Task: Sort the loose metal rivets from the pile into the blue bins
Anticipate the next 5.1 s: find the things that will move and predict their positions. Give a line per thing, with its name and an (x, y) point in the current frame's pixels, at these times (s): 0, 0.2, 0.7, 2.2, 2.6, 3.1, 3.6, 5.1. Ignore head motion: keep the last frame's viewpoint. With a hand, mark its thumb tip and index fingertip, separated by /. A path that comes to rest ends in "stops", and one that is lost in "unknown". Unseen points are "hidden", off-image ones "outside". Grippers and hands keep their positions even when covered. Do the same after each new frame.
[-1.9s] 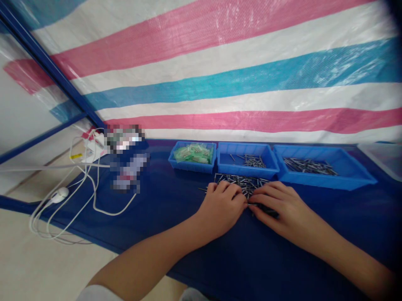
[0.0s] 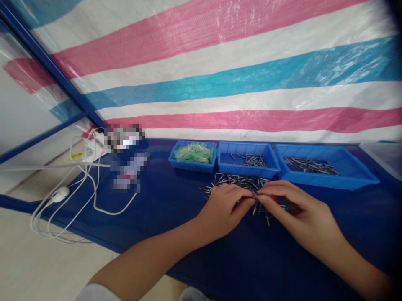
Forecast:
left hand: (256, 202)/(256, 201) (250, 194)/(249, 193) (250, 199)/(251, 195) (252, 214)/(249, 206) (249, 210)/(247, 207) (250, 206)/(247, 201) (255, 207)/(251, 202) (242, 200)/(247, 198)
right hand: (261, 201)/(259, 196) (259, 201)/(255, 196) (262, 199)/(260, 194) (302, 170)/(300, 165) (259, 215)/(255, 211) (257, 208)/(251, 206) (258, 205)/(255, 202) (266, 193)/(263, 191)

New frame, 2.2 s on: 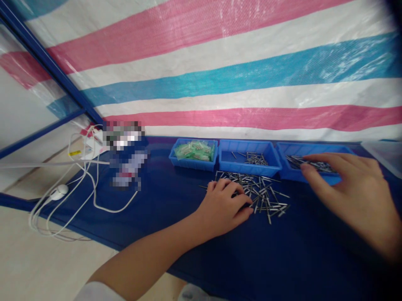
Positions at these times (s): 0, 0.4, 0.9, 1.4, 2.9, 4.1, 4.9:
left hand: (254, 212)/(251, 204) (251, 208)/(249, 205) (253, 204)/(249, 199) (258, 205)/(254, 200) (244, 198)/(249, 196) (252, 201)/(247, 200) (259, 201)/(258, 197)
right hand: (306, 168)/(304, 162) (261, 213)/(257, 209) (259, 206)/(254, 204) (261, 203)/(258, 201) (269, 191)/(265, 189) (257, 202)/(252, 195) (266, 198)/(263, 197)

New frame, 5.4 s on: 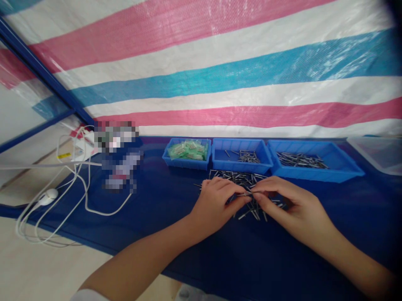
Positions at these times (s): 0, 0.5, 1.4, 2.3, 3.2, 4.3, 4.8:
metal rivet: hidden hidden hidden hidden hidden (252, 188) (245, 191)
left hand: (250, 200)/(246, 198) (258, 224)/(254, 203) (246, 199)/(243, 199) (252, 201)/(248, 200) (259, 227)/(262, 213) (248, 195)/(252, 192) (251, 196)/(248, 194)
right hand: (256, 198)/(253, 196) (309, 157)/(305, 155) (251, 204)/(247, 203) (256, 198)/(252, 196) (299, 162)/(294, 158) (257, 191)/(256, 191) (256, 197)/(251, 194)

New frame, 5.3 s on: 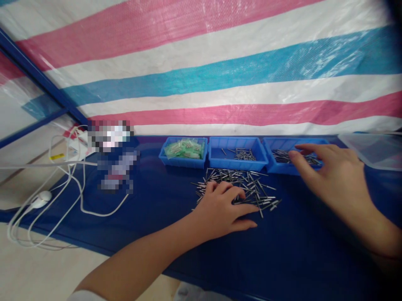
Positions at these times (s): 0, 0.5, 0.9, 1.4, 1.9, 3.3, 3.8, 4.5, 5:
metal rivet: hidden hidden hidden hidden hidden (244, 188) (249, 190) (260, 165) hidden
left hand: (258, 226)/(256, 210) (245, 209)/(252, 207) (241, 208)/(250, 207) (241, 206)/(252, 204) (242, 207)/(251, 204) (240, 190)/(247, 188) (251, 196)/(250, 192) (251, 198)/(249, 188) (247, 203)/(250, 202)
right hand: (292, 155)/(296, 150) (274, 168)/(272, 165) (275, 171)/(273, 168) (273, 173)/(271, 172) (272, 174)/(271, 173) (261, 191)/(257, 182) (254, 192)/(249, 190) (274, 174)/(270, 172) (295, 156)/(298, 146)

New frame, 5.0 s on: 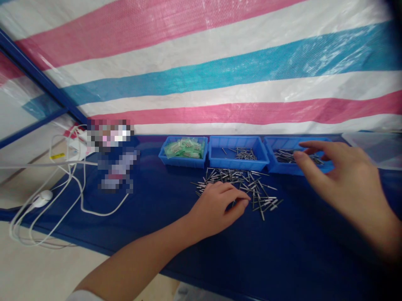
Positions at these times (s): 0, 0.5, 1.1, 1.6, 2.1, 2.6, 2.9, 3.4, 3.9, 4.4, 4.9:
metal rivet: hidden hidden (238, 202) (244, 196) (245, 193) (247, 189) (247, 189) (245, 189) (290, 147) hidden hidden
left hand: (247, 204)/(250, 203) (246, 211)/(246, 207) (238, 204)/(231, 203) (241, 197)/(237, 198) (242, 197)/(242, 198) (240, 194)/(242, 195) (242, 194)/(243, 194) (241, 189)/(241, 188) (238, 197)/(241, 191) (251, 214)/(253, 214) (244, 197)/(245, 194)
right hand: (297, 156)/(299, 146) (285, 165)/(282, 160) (269, 177)/(265, 172) (252, 198)/(248, 199) (253, 197)/(248, 196) (255, 194)/(249, 190) (251, 193)/(248, 190) (246, 194)/(244, 197) (296, 157)/(293, 157) (284, 165)/(282, 156) (248, 195)/(240, 190)

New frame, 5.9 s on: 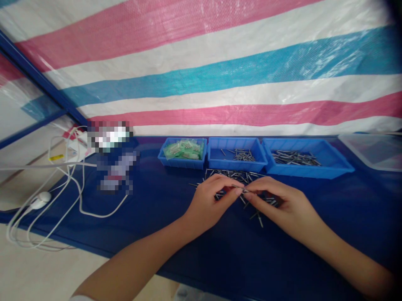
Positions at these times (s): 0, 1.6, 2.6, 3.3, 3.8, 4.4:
left hand: (241, 191)/(244, 189) (229, 181)/(235, 177) (236, 185)/(236, 186) (258, 236)/(264, 228) (247, 206)/(250, 206) (238, 191)/(243, 194)

